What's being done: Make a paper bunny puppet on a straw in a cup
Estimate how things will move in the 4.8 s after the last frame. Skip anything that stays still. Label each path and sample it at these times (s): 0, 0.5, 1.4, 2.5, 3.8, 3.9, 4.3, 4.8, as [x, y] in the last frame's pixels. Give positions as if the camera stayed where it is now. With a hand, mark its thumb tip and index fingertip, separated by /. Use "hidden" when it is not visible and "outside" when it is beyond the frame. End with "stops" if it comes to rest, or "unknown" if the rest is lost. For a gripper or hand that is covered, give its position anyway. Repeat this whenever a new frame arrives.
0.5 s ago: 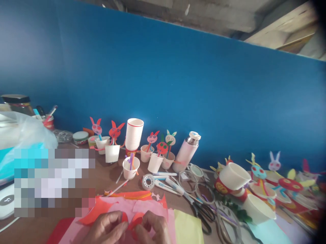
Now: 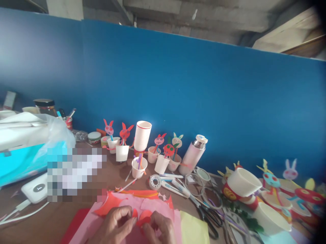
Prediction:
red paper bunny ear: [135, 213] [136, 213] [143, 207] [134, 214] [135, 215] [135, 215] stops
red paper bunny ear: hidden [145, 216] [153, 210] [144, 218] [146, 215] stops
left hand: [137, 215]/[125, 226] [136, 215]/[126, 227] [136, 212]/[127, 224] [139, 217]/[128, 225] [139, 215]/[131, 225] [139, 214]/[131, 224] [138, 212]/[129, 224] [140, 216]/[137, 225]

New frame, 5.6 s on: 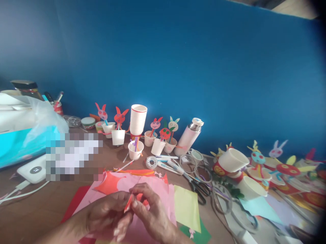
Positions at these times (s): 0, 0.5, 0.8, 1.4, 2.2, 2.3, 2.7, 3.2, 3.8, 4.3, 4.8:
red paper bunny ear: [129, 203] [131, 184] [134, 188] [133, 189] [133, 186] [133, 187] [132, 187] [124, 175] [124, 173] [126, 176] [128, 178]
red paper bunny ear: [143, 201] [140, 185] [144, 189] [144, 190] [141, 190] [141, 190] [142, 190] [133, 176] [132, 174] [135, 178] [137, 179]
left hand: [127, 204]/[131, 210] [132, 184]/[127, 192] [134, 188]/[129, 197] [136, 189]/[130, 200] [136, 188]/[128, 197] [136, 187]/[128, 197] [135, 187]/[126, 198] [128, 176]/[121, 189] [127, 174]/[120, 186] [130, 179]/[125, 188] [131, 179]/[127, 192]
right hand: [134, 203]/[130, 195] [139, 193]/[137, 196] [141, 191]/[140, 199] [139, 193]/[140, 200] [143, 189]/[144, 199] [143, 190]/[145, 199] [143, 189]/[145, 197] [161, 173]/[159, 184] [144, 201]/[146, 192] [146, 205]/[147, 190] [146, 194]/[147, 185]

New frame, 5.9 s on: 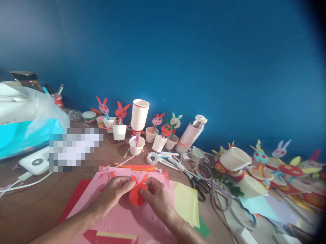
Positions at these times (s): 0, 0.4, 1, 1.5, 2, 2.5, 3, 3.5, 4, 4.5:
red paper circle: [138, 195] [137, 193] [137, 194] [138, 195] [139, 190] [139, 196] [138, 202] [137, 200] [138, 198] [138, 197]
red paper bunny ear: [134, 180] [132, 180] [132, 179] [134, 179] [131, 185] [132, 182] [128, 184] [129, 185] [131, 182] [133, 181]
left hand: [138, 180]/[125, 190] [137, 182]/[136, 189] [137, 181]/[137, 189] [137, 180]/[135, 187] [140, 191]/[138, 190] [136, 184]/[131, 193] [131, 185]/[125, 191] [133, 185]/[126, 192] [136, 187]/[132, 195] [137, 185]/[135, 194]
right hand: [141, 191]/[145, 191] [141, 192]/[142, 191] [144, 186]/[145, 188] [146, 185]/[146, 189] [146, 189]/[143, 193] [144, 193]/[139, 195] [141, 188]/[140, 187] [143, 189]/[142, 193] [144, 189]/[143, 192] [145, 188]/[145, 193]

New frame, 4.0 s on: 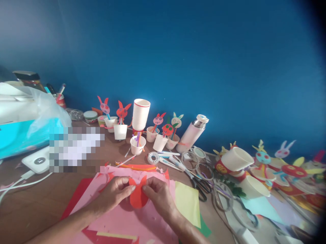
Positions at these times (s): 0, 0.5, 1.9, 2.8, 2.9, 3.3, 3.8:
red paper circle: [139, 197] [139, 197] [147, 185] [140, 189] [139, 192] [139, 199] [141, 203]
red paper bunny ear: [132, 182] [134, 180] [141, 172] [130, 180] [130, 180] [132, 185] [131, 191]
red paper bunny ear: [144, 181] [145, 180] [149, 175] [138, 174] [138, 174] [140, 178] [141, 184]
left hand: [137, 186]/[133, 194] [138, 184]/[135, 194] [140, 188]/[144, 181] [136, 182]/[136, 186] [136, 183]/[136, 185] [138, 188]/[137, 190] [135, 194]/[134, 191]
right hand: [145, 188]/[144, 192] [145, 187]/[146, 192] [152, 182]/[151, 189] [149, 185]/[145, 184] [152, 178]/[148, 178] [146, 184]/[145, 192] [147, 186]/[145, 194]

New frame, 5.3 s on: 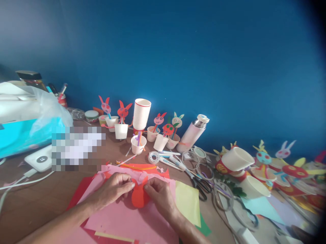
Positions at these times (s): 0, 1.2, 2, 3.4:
red paper bunny ear: [145, 181] [142, 174] stops

